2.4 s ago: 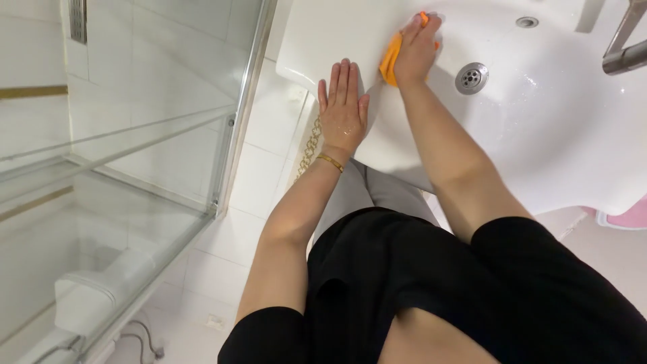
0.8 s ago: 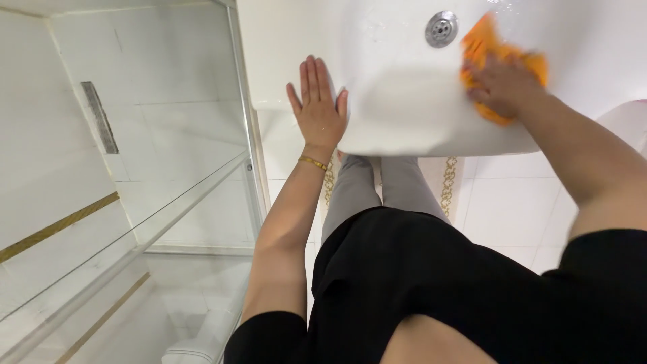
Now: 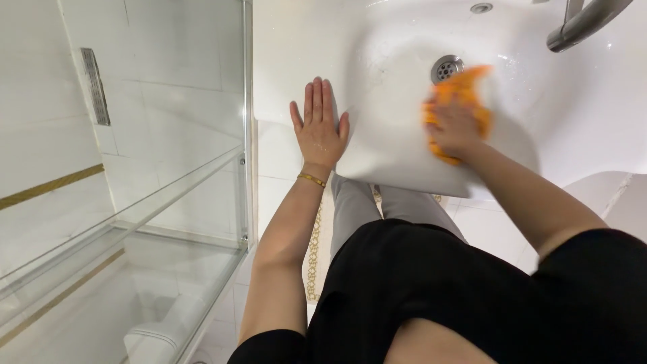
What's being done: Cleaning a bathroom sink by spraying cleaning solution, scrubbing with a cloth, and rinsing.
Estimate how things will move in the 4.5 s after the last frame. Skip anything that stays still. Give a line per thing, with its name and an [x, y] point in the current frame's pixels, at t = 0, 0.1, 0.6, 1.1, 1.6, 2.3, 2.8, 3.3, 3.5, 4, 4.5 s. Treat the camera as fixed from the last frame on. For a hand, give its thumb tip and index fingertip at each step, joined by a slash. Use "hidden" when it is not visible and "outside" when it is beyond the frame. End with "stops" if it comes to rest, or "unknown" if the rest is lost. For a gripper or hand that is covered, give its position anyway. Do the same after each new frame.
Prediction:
orange cleaning cloth: [458, 109] [406, 99] [549, 81] [429, 94] [390, 88] [405, 66] [399, 124] [531, 52] [423, 27] [408, 125] [455, 69]
right hand: [427, 126]/[434, 97] [388, 120]/[379, 93] [530, 102]/[519, 76] [414, 75]/[419, 72] [371, 83]/[381, 73] [384, 81]/[391, 49] [382, 136]/[381, 108] [385, 20]/[413, 7] [390, 10]/[420, 4] [393, 144]/[394, 124] [432, 55]/[436, 56]

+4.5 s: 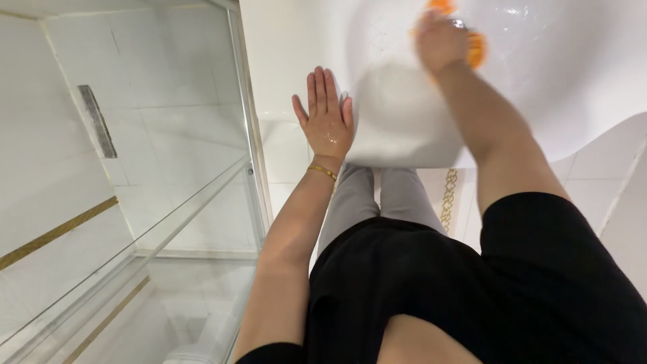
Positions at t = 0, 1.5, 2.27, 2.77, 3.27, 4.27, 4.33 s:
orange cleaning cloth: [457, 35] [428, 108] [462, 115] [374, 103] [508, 107] [583, 91] [601, 90]
left hand: [348, 101]/[327, 74] [343, 94]/[325, 73] [341, 97]/[328, 75] [345, 101]/[334, 76] [388, 132]/[382, 113] [596, 155]/[575, 121] [584, 142]/[561, 114]
right hand: [430, 25]/[435, 25] [413, 107]/[410, 105] [445, 116]/[446, 111] [359, 115]/[367, 99] [492, 99]/[492, 104] [607, 95]/[608, 84] [612, 96]/[612, 85]

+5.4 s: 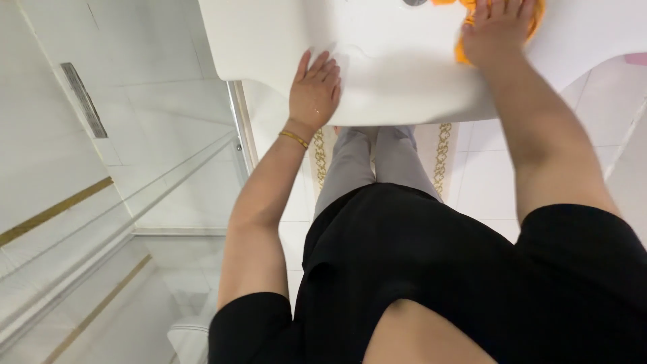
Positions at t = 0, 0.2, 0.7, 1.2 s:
orange cleaning cloth: [493, 24] [396, 46] outside [371, 52]
left hand: [338, 79]/[338, 70] [341, 75]/[341, 65] [336, 69]/[336, 58] [339, 60]/[335, 37]
right hand: [463, 28]/outside [375, 73]/[374, 49] [459, 11]/outside [373, 73]/[375, 65]

